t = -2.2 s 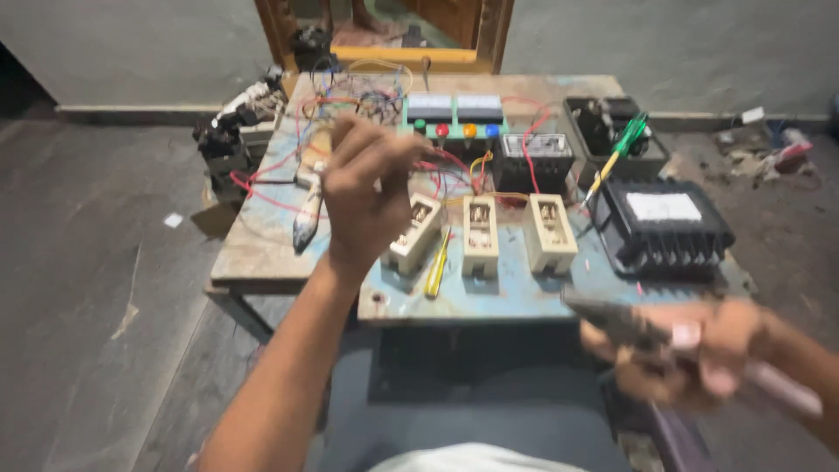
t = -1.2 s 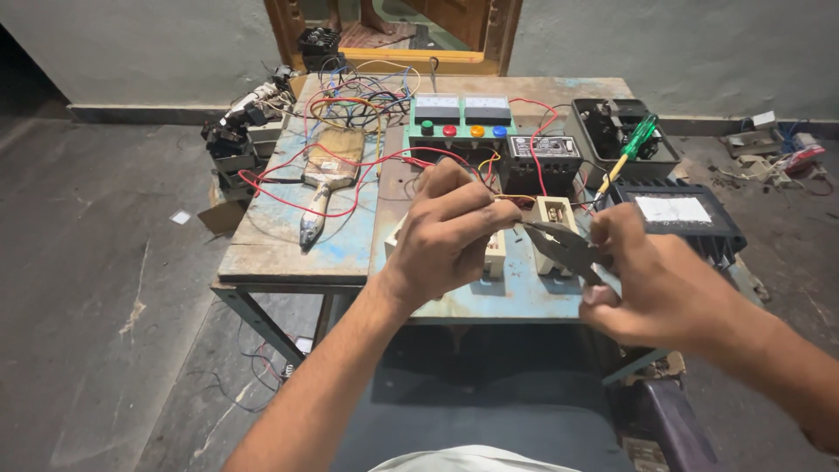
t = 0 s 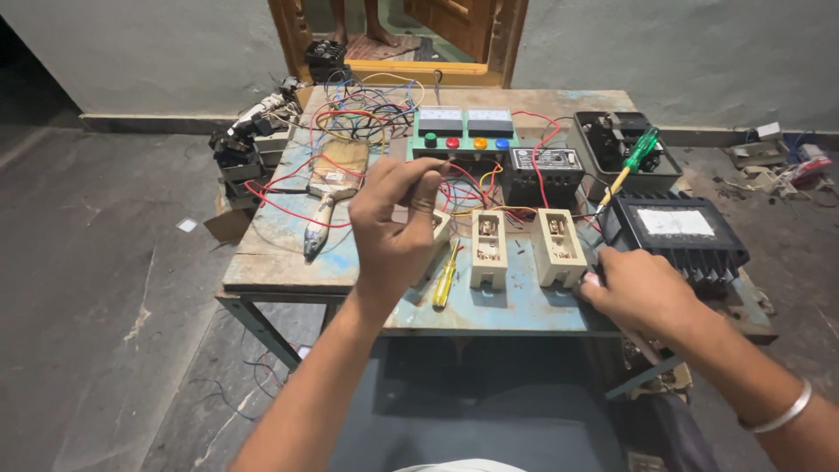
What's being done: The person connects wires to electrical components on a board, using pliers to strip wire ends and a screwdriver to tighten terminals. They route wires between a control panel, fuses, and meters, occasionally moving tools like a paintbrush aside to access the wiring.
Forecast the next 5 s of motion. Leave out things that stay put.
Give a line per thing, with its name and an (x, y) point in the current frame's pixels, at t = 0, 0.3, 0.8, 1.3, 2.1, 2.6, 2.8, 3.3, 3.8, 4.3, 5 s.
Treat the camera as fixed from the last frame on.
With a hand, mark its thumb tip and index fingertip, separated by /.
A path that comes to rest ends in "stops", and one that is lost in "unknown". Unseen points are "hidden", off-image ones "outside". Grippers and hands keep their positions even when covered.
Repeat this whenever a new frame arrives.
pink-handled pliers: (627, 328) (617, 323) (614, 294) stops
short black wire: (444, 167) (491, 205) (561, 250) (578, 224) (560, 235) (551, 222) (544, 221) (555, 199) (574, 213) (578, 209) hidden
red wire: (535, 153) (535, 153) (535, 153) (535, 153) (535, 153) (535, 153) (535, 153) (535, 153) (535, 153) (535, 153) (555, 155)
left hand: (441, 174)/(442, 164) (483, 217)/(485, 205) (557, 256)/(560, 249) (557, 229)/(568, 219) (556, 243)/(536, 227) (535, 226)/(514, 227) (523, 219)/(505, 215) (558, 218)/(543, 206) (509, 211)/(505, 206) (515, 188)/(494, 183) (552, 172)/(528, 157)
right hand: (585, 287)/(611, 275) (585, 282)/(610, 277) (583, 290)/(575, 252) (569, 262)/(577, 238) (579, 196)/(587, 181) (570, 200)/(575, 194) (569, 198)/(573, 190) (560, 186)/(569, 183) (592, 173)/(608, 167) (617, 166)/(616, 170) (563, 197)/(558, 190)

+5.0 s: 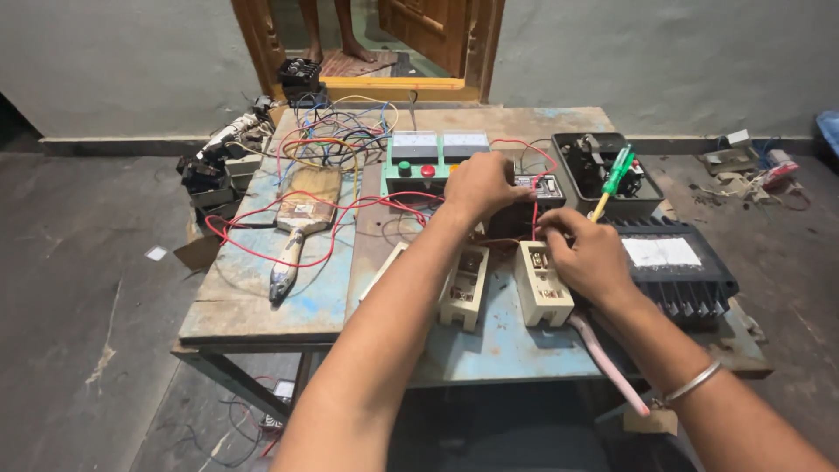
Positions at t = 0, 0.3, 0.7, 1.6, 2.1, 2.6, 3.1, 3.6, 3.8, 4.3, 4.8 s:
green-handled screwdriver: (610, 187) (610, 187) (610, 187) (610, 187) (648, 158) (599, 144) (617, 181) (610, 206) stops
short black wire: hidden hidden hidden (564, 248) (556, 237) (515, 158) hidden hidden hidden hidden (442, 266)
red wire: (536, 185) (553, 180) stops
left hand: (533, 199)/(509, 183) (554, 197)/(508, 166) (516, 178)/(497, 169) (545, 259)/(527, 248) (521, 228)/(512, 230) (487, 145)/(494, 151) (557, 224)/(550, 200) (576, 250)/(554, 214) (574, 243)/(547, 221) (578, 243)/(546, 218) (589, 243)/(531, 211)
right hand: (546, 228)/(541, 220) (547, 226)/(544, 213) (538, 244)/(534, 230) (593, 174)/(641, 162) (664, 136)/(661, 131) (566, 157)/(565, 152) (621, 192)/(623, 184) (628, 215)/(618, 189) stops

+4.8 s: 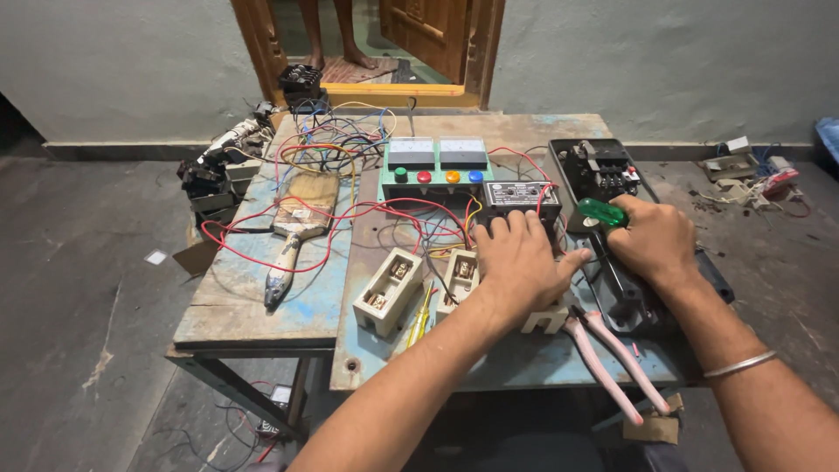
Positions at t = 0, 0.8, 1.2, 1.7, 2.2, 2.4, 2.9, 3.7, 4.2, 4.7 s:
green-handled screwdriver: (600, 218) (598, 220) (627, 207) (650, 206) (648, 226) (717, 198) (649, 224) (635, 228) (535, 256) (587, 231)
short black wire: (439, 279) (452, 275) (436, 278) (448, 295) hidden hidden hidden hidden (507, 302) hidden
left hand: (585, 256)/(527, 224) (595, 254)/(540, 219) (588, 263)/(531, 259) (639, 285)/(613, 240) (556, 228)/(541, 232) (497, 208)/(490, 227) (456, 185)/(460, 201) (439, 223)/(422, 233) (476, 295)/(468, 288) (546, 238)/(516, 228)
right hand: (621, 226)/(612, 202) (618, 229)/(609, 203) (628, 205)/(628, 198) (628, 195)/(626, 191) (608, 212)/(596, 210) (682, 153)/(657, 183) (667, 184)/(616, 213) (596, 200)/(581, 218) (544, 266)/(525, 245) (562, 231)/(558, 223)

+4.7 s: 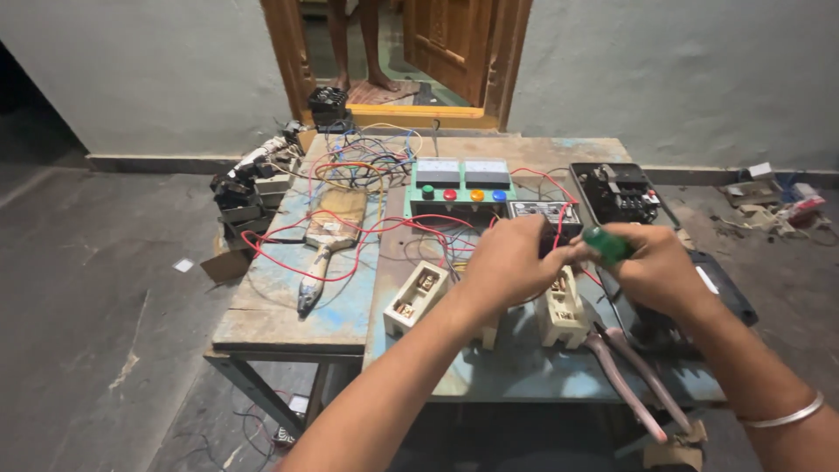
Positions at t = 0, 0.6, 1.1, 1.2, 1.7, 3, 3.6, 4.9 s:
green-handled screwdriver: (611, 248) (664, 195) (629, 179) (628, 178) (654, 215) (693, 237) (666, 246) (648, 251)
left hand: (572, 253)/(543, 243) (508, 201)/(522, 210) (539, 207)/(534, 216) (538, 212)/(534, 220) (552, 221)/(546, 225) (568, 243)/(552, 249) (566, 244)/(554, 248) (569, 246)/(559, 242)
right hand: (587, 247)/(583, 240) (701, 114)/(685, 142) (675, 106)/(661, 135) (674, 113)/(656, 144) (678, 192)/(677, 210) (739, 221)/(725, 253) (717, 238)/(700, 267) (684, 242)/(672, 270)

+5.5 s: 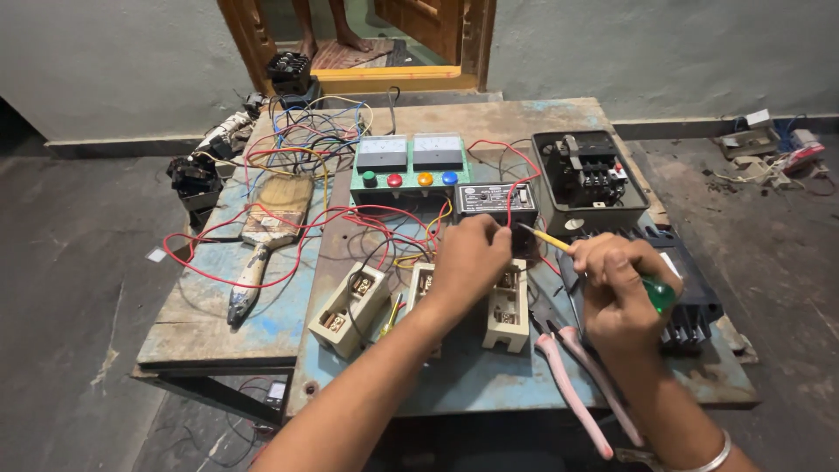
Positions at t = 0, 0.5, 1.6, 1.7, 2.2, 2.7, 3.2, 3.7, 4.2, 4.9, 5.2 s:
green-handled screwdriver: (589, 258) (593, 227) (579, 239) (574, 242) (674, 217) (650, 260) (596, 237) (594, 232) (591, 237) stops
short black wire: (361, 266) (355, 272) (359, 275) (358, 274) (353, 321) (381, 275) (491, 243) hidden hidden hidden hidden
red wire: (515, 185) (515, 185) (515, 185) (515, 185) (515, 185) (515, 185) (515, 185) (515, 181) (472, 176) (453, 188) (442, 183)
left hand: (508, 228)/(498, 231) (511, 235)/(503, 238) (511, 238)/(502, 242) (510, 236)/(502, 239) (371, 252)/(394, 228) (382, 315)/(380, 303) (455, 217)/(448, 223) (506, 196)/(479, 192) (464, 192)/(455, 180) (446, 223)/(436, 210) (459, 208)/(445, 203)
right hand: (614, 255)/(600, 281) (630, 203)/(626, 224) (591, 221)/(584, 244) (589, 223)/(583, 242) (756, 194)/(735, 237) (628, 253)/(635, 268) (521, 272)/(517, 241) (533, 248)/(535, 236) (532, 250)/(531, 241) (529, 254)/(529, 243) (529, 250)/(529, 235)

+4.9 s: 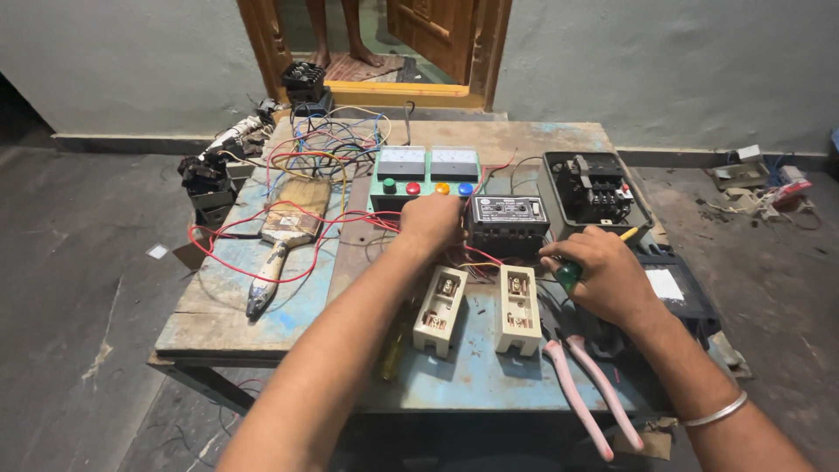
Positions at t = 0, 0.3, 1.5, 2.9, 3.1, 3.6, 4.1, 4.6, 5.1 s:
green-handled screwdriver: (600, 254) (601, 254) (610, 245) (600, 239) (586, 244) (579, 243) (592, 248) (562, 242) (635, 251)
left hand: (462, 233)/(452, 220) (479, 218)/(465, 213) (499, 267)/(499, 264) (497, 260)/(497, 257) (498, 261)/(498, 257) (502, 258)/(502, 256) (506, 263)/(506, 259) (509, 263)/(508, 258) (510, 260)/(510, 252)
right hand: (543, 265)/(544, 255) (545, 261)/(545, 247) (662, 220)/(636, 237) (636, 212)/(613, 234) (623, 214)/(605, 231) (604, 217)/(590, 232) (638, 222)/(612, 243) (574, 213)/(561, 232) (685, 232)/(663, 259)

